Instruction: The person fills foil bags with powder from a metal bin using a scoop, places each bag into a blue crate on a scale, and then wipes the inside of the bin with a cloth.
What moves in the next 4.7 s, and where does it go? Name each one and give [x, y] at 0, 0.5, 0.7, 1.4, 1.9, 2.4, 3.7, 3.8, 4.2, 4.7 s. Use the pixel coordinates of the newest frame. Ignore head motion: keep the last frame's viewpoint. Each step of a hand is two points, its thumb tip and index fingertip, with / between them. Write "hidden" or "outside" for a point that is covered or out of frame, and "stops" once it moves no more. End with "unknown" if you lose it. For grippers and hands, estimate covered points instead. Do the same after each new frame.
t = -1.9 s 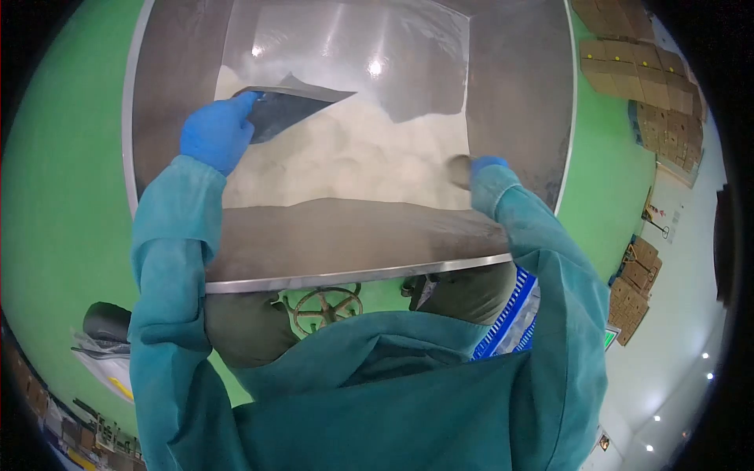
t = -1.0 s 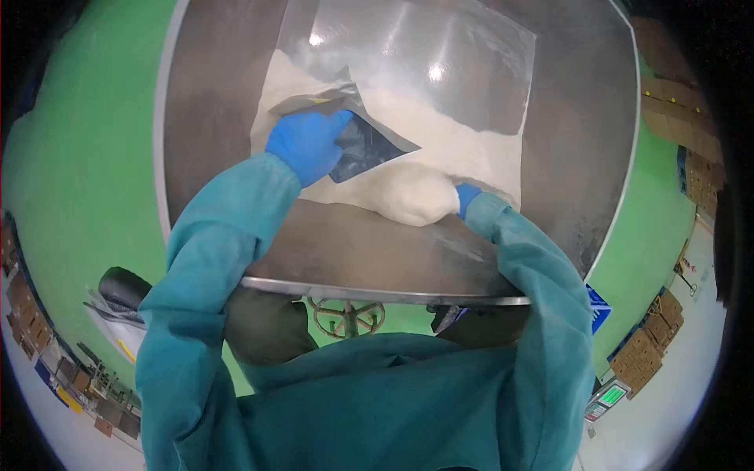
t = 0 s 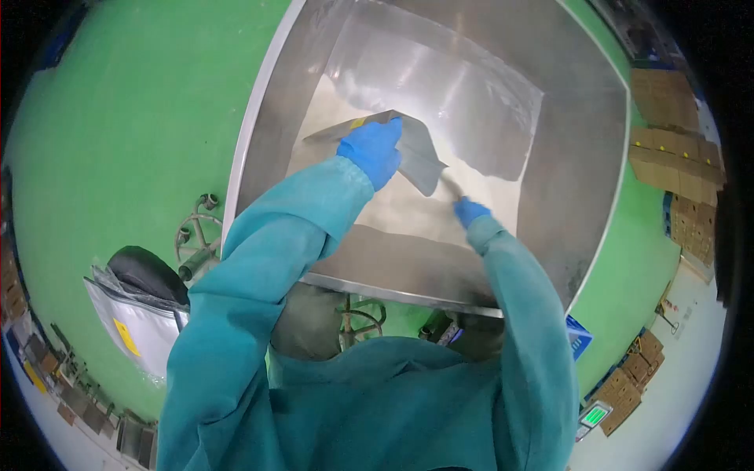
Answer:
metal scoop: [449, 185] [394, 215] [449, 187] [450, 166] [358, 198] [447, 132] [439, 115] [410, 113] [421, 203] [454, 186]
silver foil bag: [409, 150] [410, 136] [410, 130] [401, 114] [400, 114] [393, 100] [390, 120] [390, 126] [394, 119] [413, 190]
left hand: [389, 148]/[396, 121] [385, 138]/[392, 109] [392, 146]/[402, 118] [369, 118]/[379, 94] [364, 118]/[374, 96] [359, 120]/[377, 95] [362, 124]/[370, 98] [361, 123]/[365, 96] [362, 134]/[369, 118] [339, 225]/[335, 226]
right hand: [456, 207]/[462, 203] [441, 222]/[441, 217] [502, 206]/[504, 203] [470, 178]/[469, 175] [367, 199]/[366, 194] [501, 146]/[508, 144] [484, 139]/[507, 139] [465, 130]/[487, 128] [455, 169]/[468, 159] [448, 252]/[444, 240]

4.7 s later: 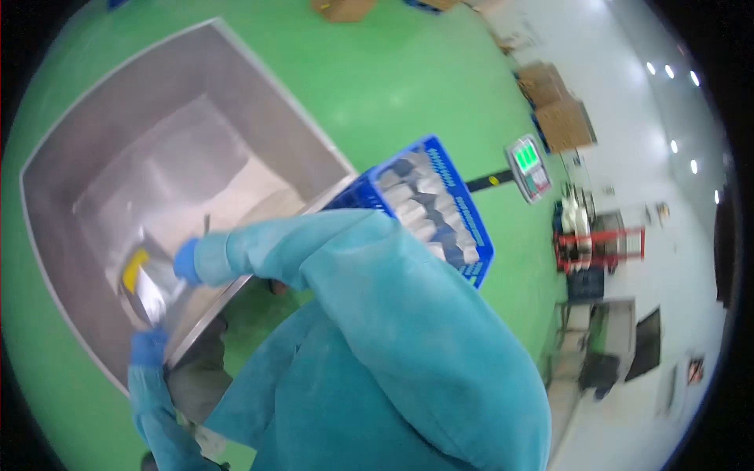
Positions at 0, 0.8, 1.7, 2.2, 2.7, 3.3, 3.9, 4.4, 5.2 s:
silver foil bag: [146, 280] [560, 340] [450, 279] stops
silver foil bag: outside outside outside outside outside outside [255, 458] [218, 403] [120, 322]
left hand: [156, 334]/[158, 336] [189, 418]/[170, 386] [222, 370]/[209, 346] [373, 282]/[367, 264] outside outside outside [321, 406]/[313, 398] [109, 355]/[108, 351]
right hand: [192, 277]/[187, 274] [523, 329]/[513, 320] [444, 267]/[442, 272] [477, 299]/[474, 285] [378, 271]/[372, 262] [345, 324]/[334, 316] [280, 403]/[275, 395] [291, 429]/[282, 416] [148, 348]/[134, 334]

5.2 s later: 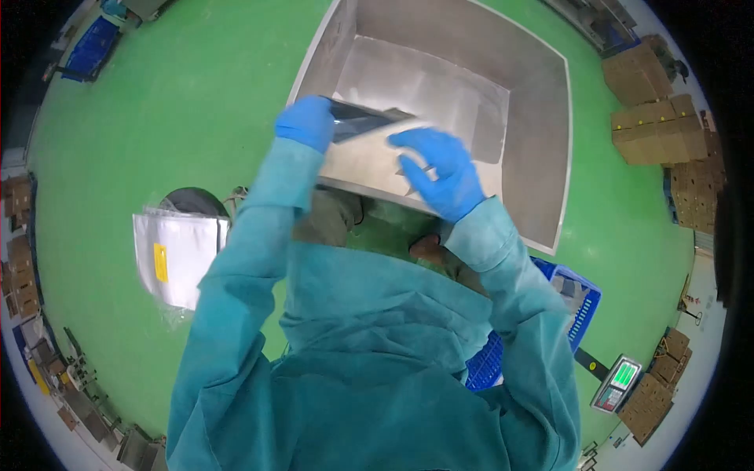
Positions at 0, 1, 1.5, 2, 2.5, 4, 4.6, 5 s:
metal scoop: [406, 183] [437, 166] [538, 258] [514, 405] [525, 406] [447, 169] [531, 327] [512, 395]
silver foil bag: [357, 120] [345, 95] [406, 163] [483, 212] [441, 200] [328, 110] [413, 168] [471, 179]
left hand: [329, 118]/[328, 117] [300, 120]/[302, 114] [310, 180]/[314, 160] [408, 202]/[407, 182] [357, 186]/[366, 168] [291, 139]/[290, 126] [343, 172]/[350, 149] [389, 171]/[396, 144]
right hand: [406, 152]/[401, 136] [463, 173]/[466, 183] [545, 291]/[539, 286] [516, 425]/[513, 424] [541, 418]/[542, 417] [471, 179]/[474, 186] [528, 359]/[520, 358] [512, 415]/[511, 415]

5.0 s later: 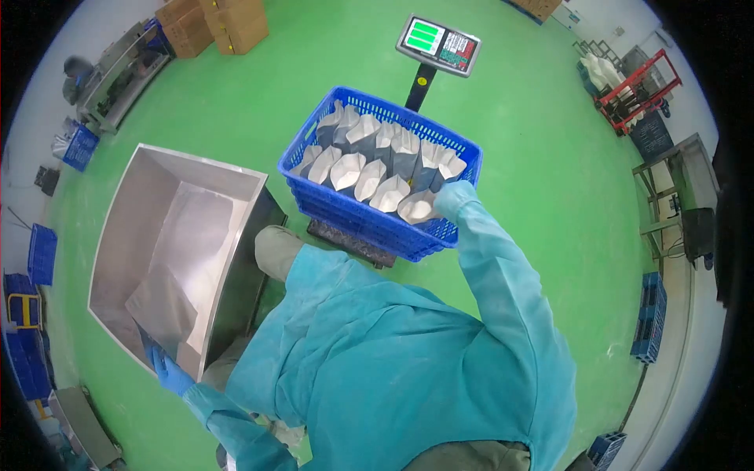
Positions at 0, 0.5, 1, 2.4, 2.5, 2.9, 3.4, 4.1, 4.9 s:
metal scoop: [422, 206] [316, 167] [199, 219] [212, 316] [195, 309] [160, 326] [184, 268] [232, 323] [149, 330]
silver foil bag: [161, 312] [171, 344] [145, 328] [170, 318] [171, 316] [179, 324] [169, 322] [156, 322] [168, 321]
left hand: [163, 358]/[154, 349] [172, 372]/[163, 363] [146, 347]/[142, 343] [171, 333]/[170, 328] [173, 330]/[172, 326] [178, 325]/[178, 324] [164, 334]/[163, 331] [162, 340]/[158, 333] [167, 334]/[167, 330]
right hand: [444, 207]/[448, 204] [346, 166]/[348, 164] [203, 220]/[204, 212] [212, 299]/[215, 295] [192, 294]/[195, 287] [153, 313]/[154, 306] [188, 263]/[192, 258] [230, 323]/[228, 316] [144, 324]/[148, 318]

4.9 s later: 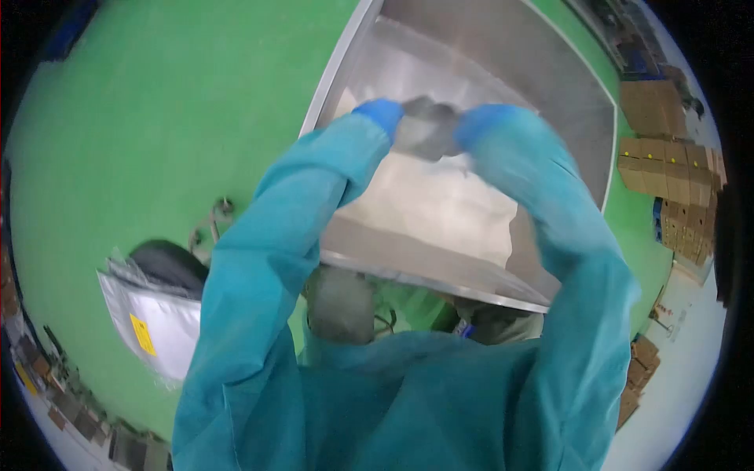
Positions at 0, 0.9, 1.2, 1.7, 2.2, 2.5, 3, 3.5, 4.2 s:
metal scoop: [436, 124] [423, 180] [420, 192] [422, 122] [394, 187] [416, 191] [444, 122] [453, 202] hidden
silver foil bag: [417, 132] [423, 127] [421, 125] [407, 130] [418, 122] [418, 121] [413, 130] [419, 123] [444, 260]
left hand: [390, 123]/[394, 118] [390, 129]/[396, 121] [388, 126]/[397, 116] [383, 118]/[390, 111] [384, 120]/[392, 114] [384, 121]/[393, 111] [385, 122]/[391, 114] [386, 130]/[391, 122] [397, 257]/[391, 250]
right hand: [459, 125]/[460, 129] [360, 209]/[363, 208] [452, 206]/[453, 198] [451, 132]/[449, 122] [409, 192]/[417, 192] [454, 196]/[462, 198] [494, 131]/[508, 130] [481, 202]/[490, 209] [483, 279]/[483, 266]

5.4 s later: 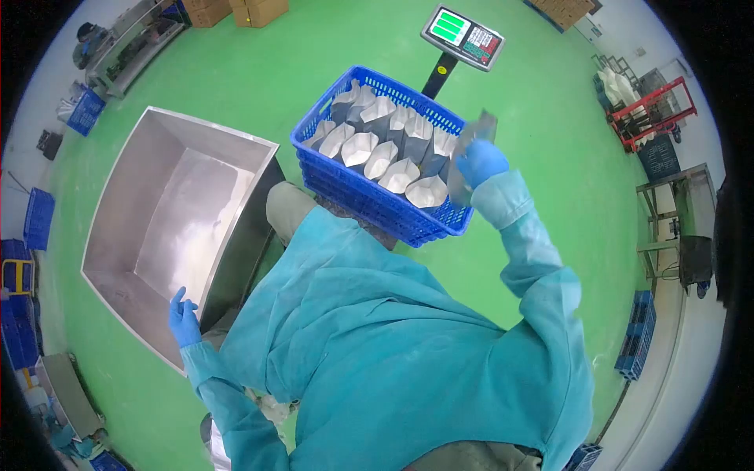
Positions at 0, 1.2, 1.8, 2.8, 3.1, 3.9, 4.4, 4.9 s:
silver foil bag: [471, 155] [430, 205] [435, 195] [430, 198] hidden hidden [434, 204] [434, 204]
silver foil bag: [217, 445] [217, 445] [217, 445] [217, 445] [217, 445] [237, 448] [207, 462] [205, 342]
left hand: [188, 302]/[183, 289] [258, 251]/[255, 238] [280, 248]/[277, 236] [228, 413]/[227, 419] [244, 430]/[244, 435] [244, 452]/[247, 451] [218, 458]/[217, 463] [203, 343]/[199, 346]
right hand: [452, 161]/[463, 159] [431, 196]/[435, 196] [440, 183]/[437, 181] [420, 186]/[421, 181] [419, 195]/[428, 191] [387, 145]/[389, 155] [185, 262]/[190, 262] [232, 312]/[230, 306]

